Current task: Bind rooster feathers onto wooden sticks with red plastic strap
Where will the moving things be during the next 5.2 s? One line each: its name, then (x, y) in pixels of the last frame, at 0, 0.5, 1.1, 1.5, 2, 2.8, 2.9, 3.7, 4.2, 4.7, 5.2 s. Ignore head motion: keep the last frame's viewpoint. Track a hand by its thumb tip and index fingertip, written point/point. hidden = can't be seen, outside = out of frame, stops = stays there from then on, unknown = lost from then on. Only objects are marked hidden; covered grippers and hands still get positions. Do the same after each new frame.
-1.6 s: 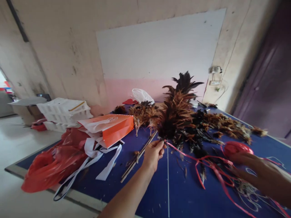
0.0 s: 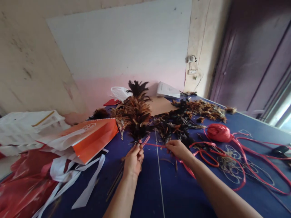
rooster feather duster on a stick: (138, 114) (138, 113) (137, 114) (137, 114) (139, 115) (138, 114) (139, 114) (147, 114) (152, 113) (153, 113) (160, 114)
red plastic strap: (170, 148) (170, 156) (168, 154) (169, 155) (172, 158) (157, 149) (160, 151) (170, 171) (176, 173) (171, 173) (175, 174)
small dark feather tuft: hidden hidden (166, 129) (169, 129) (160, 133) (156, 133) (156, 133) (151, 135) (152, 135) (151, 136) hidden
left hand: (142, 145)/(141, 144) (141, 145)/(140, 143) (141, 144)/(140, 143) (141, 144)/(140, 144) (143, 145)/(142, 144) (143, 144)/(143, 143) (143, 145)/(143, 144) (147, 145)/(147, 145) (148, 145)/(150, 151) (148, 146)/(151, 150) (151, 146)/(153, 154)
right hand: (166, 146)/(167, 150) (167, 138)/(170, 140) (163, 136)/(166, 138) (170, 133)/(172, 136) (161, 140)/(161, 144) unknown

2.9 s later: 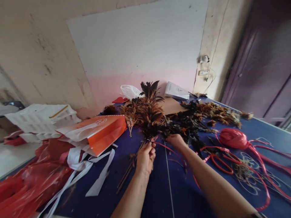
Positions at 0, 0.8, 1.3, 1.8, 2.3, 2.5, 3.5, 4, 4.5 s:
rooster feather duster on a stick: (150, 112) (158, 113) (163, 112) (165, 113) (172, 114) (172, 113) (167, 115) (191, 119) (212, 125)
red plastic strap: (170, 151) (181, 172) (187, 174) (182, 175) (186, 176) (181, 178) (186, 168) (184, 175) (193, 168)
left hand: (153, 143)/(153, 142) (158, 143)/(157, 144) (159, 144)/(160, 149) (159, 144)/(161, 149) (162, 145)/(163, 153) (162, 145)/(162, 152) (158, 146)/(161, 149) (164, 155)/(171, 151) (172, 159)/(175, 149)
right hand: (167, 139)/(168, 141) (160, 144)/(159, 145) (163, 146)/(161, 149) (160, 145)/(160, 143) (163, 145)/(161, 141) (163, 145)/(161, 140) (165, 147)/(164, 153) (159, 142)/(159, 149) (162, 131)/(164, 129)

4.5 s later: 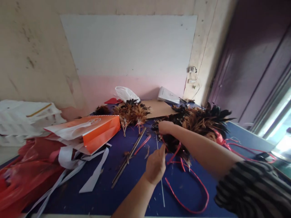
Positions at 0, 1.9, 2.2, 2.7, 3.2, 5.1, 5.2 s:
rooster feather duster on a stick: (196, 124) (231, 172) (237, 213) (169, 111) (152, 112) (144, 113) (146, 113)
red plastic strap: (181, 161) hidden hidden (189, 181) (173, 176) (161, 166) (162, 168)
left hand: (164, 154)/(166, 145) (165, 173)/(162, 178) (169, 190)/(169, 192) (160, 148)/(159, 150) (150, 143)/(150, 143) (146, 141)/(146, 141) (147, 142)/(147, 141)

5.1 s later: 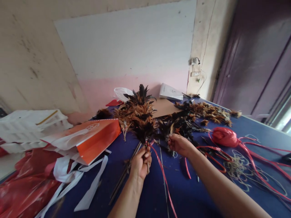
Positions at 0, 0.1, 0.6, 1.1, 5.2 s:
rooster feather duster on a stick: (143, 115) (145, 116) (153, 114) (155, 114) (148, 113)
red plastic strap: (165, 177) (166, 179) (175, 187) (178, 189) (196, 181)
small dark feather tuft: hidden (167, 132) (158, 136) (156, 138) hidden
left hand: (147, 148)/(147, 147) (148, 148)/(148, 147) (153, 147)/(154, 148) (154, 148)/(154, 148) (148, 146)/(146, 148)

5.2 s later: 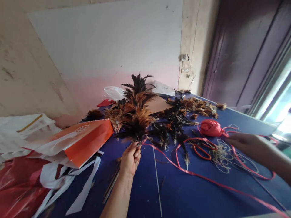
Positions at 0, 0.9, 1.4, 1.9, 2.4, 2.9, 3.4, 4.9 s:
rooster feather duster on a stick: (138, 111) (129, 111) (129, 111) (129, 114) (134, 114) (134, 114) (135, 113) (148, 109)
red plastic strap: (184, 171) (174, 168) (170, 165) (172, 168) (175, 171) (173, 169) hidden (168, 167)
small brown feather tuft: hidden hidden (168, 122) (171, 129) (178, 142) (166, 127) (142, 132) (147, 129)
left hand: (138, 144)/(137, 145) (134, 142)/(133, 144) (134, 142)/(134, 143) (134, 144)/(134, 143) (137, 144)/(136, 144) (138, 143)/(138, 145) (139, 143)/(141, 145) (144, 143)/(145, 147)

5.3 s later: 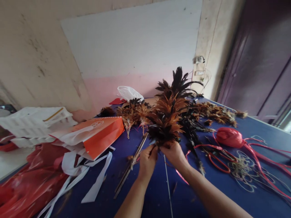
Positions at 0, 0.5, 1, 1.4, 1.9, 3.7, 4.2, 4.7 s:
rooster feather duster on a stick: (169, 112) (179, 118) (203, 127) (226, 165) (185, 110) (180, 122) (165, 120) (149, 109)
red plastic strap: (181, 177) (203, 186) (222, 191) (162, 137) (128, 140) (147, 152) (171, 162) (176, 173)
left hand: (159, 147)/(160, 153) (156, 149)/(159, 145) (174, 162)/(174, 154) (183, 175)/(187, 170) (168, 151)/(166, 156) (168, 154)/(170, 152) (157, 150)/(159, 153) (152, 146)/(153, 148)
right hand: (160, 146)/(159, 149) (161, 147)/(162, 152) (169, 147)/(168, 147) (136, 110)/(135, 114) (195, 162)/(195, 171) (170, 166)/(170, 175) (177, 153)/(174, 159) (188, 179)/(181, 185)

